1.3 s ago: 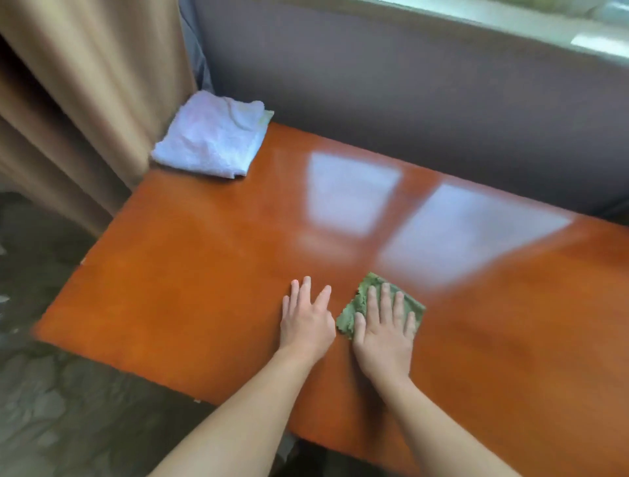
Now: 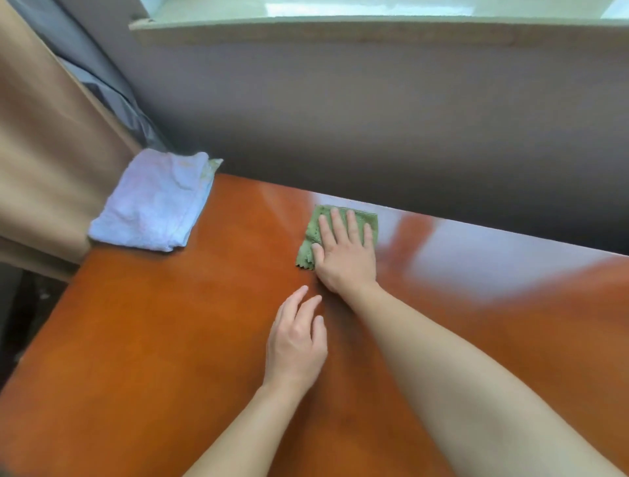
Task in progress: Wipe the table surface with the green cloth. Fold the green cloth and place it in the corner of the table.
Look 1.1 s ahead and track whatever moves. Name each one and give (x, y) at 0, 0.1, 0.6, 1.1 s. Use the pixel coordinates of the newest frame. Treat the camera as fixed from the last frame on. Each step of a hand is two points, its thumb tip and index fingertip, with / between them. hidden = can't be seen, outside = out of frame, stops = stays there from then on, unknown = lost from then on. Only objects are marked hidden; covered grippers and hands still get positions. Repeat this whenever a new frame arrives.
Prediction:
green cloth: (337, 237) (316, 266) (269, 378) (159, 399)
left hand: (316, 314)/(318, 297) (294, 311)/(301, 307) (254, 350)/(266, 312) (158, 373)/(176, 333)
right hand: (317, 242)/(325, 213) (296, 271)/(302, 239) (292, 379)/(291, 338) (187, 366)/(169, 363)

